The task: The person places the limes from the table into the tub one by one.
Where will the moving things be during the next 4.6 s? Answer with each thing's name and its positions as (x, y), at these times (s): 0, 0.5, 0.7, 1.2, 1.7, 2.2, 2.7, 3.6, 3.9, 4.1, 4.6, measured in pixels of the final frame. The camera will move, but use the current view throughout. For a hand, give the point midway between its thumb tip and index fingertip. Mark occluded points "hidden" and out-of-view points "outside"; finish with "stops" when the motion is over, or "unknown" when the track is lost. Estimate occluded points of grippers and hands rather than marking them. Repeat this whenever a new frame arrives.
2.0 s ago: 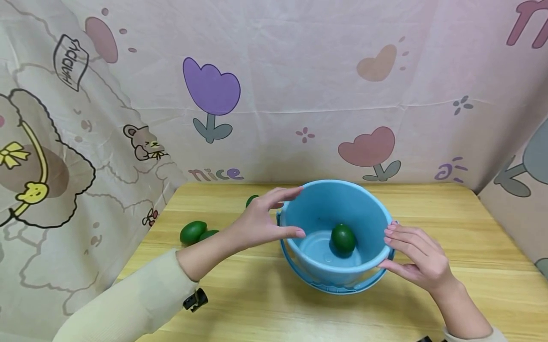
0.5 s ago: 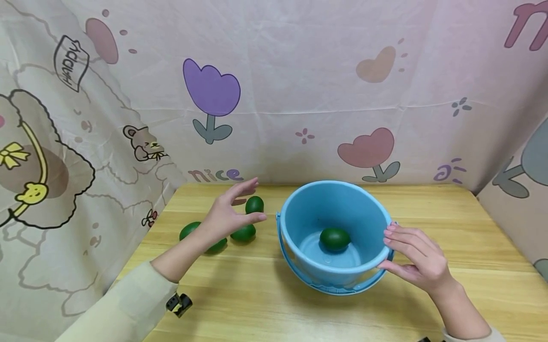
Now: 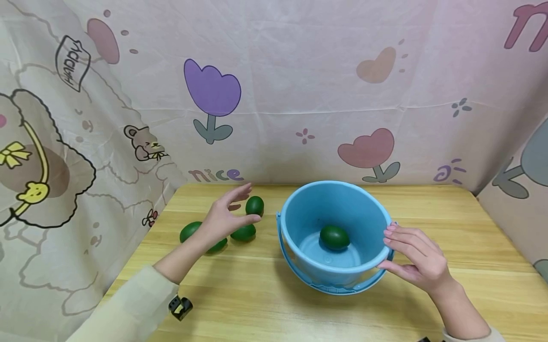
left hand: (250, 202) (245, 208) (245, 210) (242, 214) (241, 217) (241, 226) (241, 228) (253, 233) stops

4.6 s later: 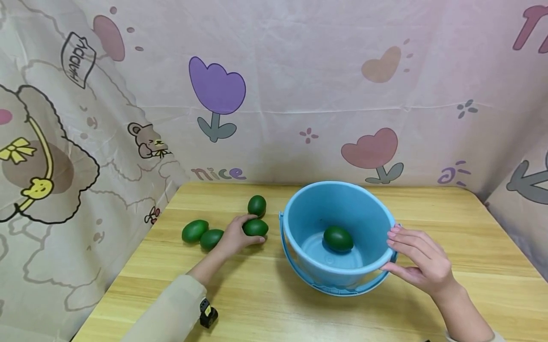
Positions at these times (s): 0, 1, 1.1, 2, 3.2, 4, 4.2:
green lime: (255, 228) (252, 229) (251, 229) (248, 226) (244, 219) (245, 215) (248, 213)
left hand: (255, 228) (252, 229) (251, 229) (249, 225) (245, 217) (247, 214) (251, 213)

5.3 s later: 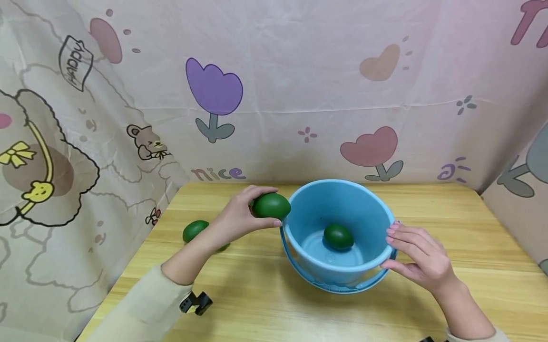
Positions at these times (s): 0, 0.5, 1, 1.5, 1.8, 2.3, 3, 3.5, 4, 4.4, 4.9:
green lime: (271, 207) (284, 211) (300, 213) (311, 216) (314, 214) (317, 251) stops
left hand: (275, 208) (288, 213) (304, 216) (316, 217) (321, 217) (323, 214) (314, 207) (300, 205) (283, 204) (271, 202) (263, 199)

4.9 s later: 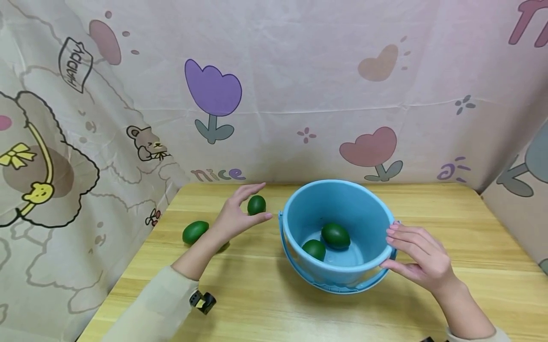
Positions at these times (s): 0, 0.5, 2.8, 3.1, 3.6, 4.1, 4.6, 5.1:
left hand: (262, 200) (256, 197) (251, 196) (252, 198) (252, 201) stops

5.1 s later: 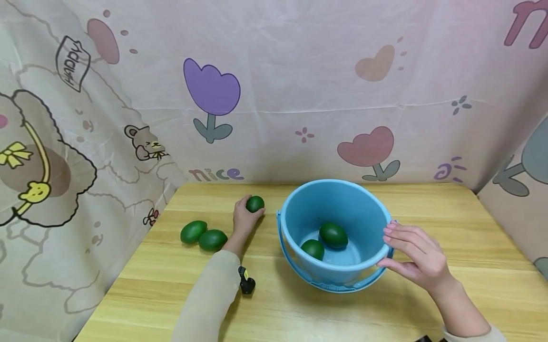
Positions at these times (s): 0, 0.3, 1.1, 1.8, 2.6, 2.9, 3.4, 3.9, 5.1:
green lime: (255, 204) (256, 204) (251, 202) (257, 200) (255, 198) (255, 197) (256, 196) (258, 193) (270, 192)
left hand: (251, 203) (252, 202) (249, 200) (255, 199) (255, 197) (255, 197) (256, 196) (258, 192) (271, 192)

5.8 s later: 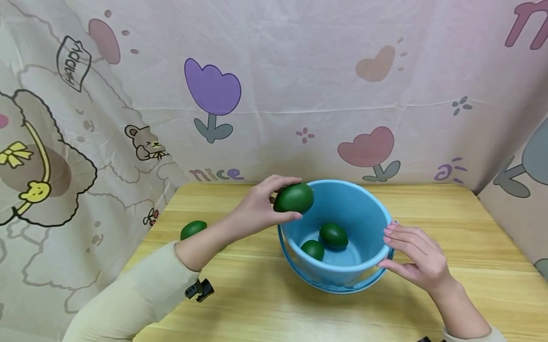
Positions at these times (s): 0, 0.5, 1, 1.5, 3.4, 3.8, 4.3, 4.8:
green lime: (294, 199) (313, 209) (324, 217) (332, 224) (346, 254) stops
left hand: (296, 200) (316, 211) (328, 221) (336, 227) (305, 214) (291, 214) (273, 209) (262, 210)

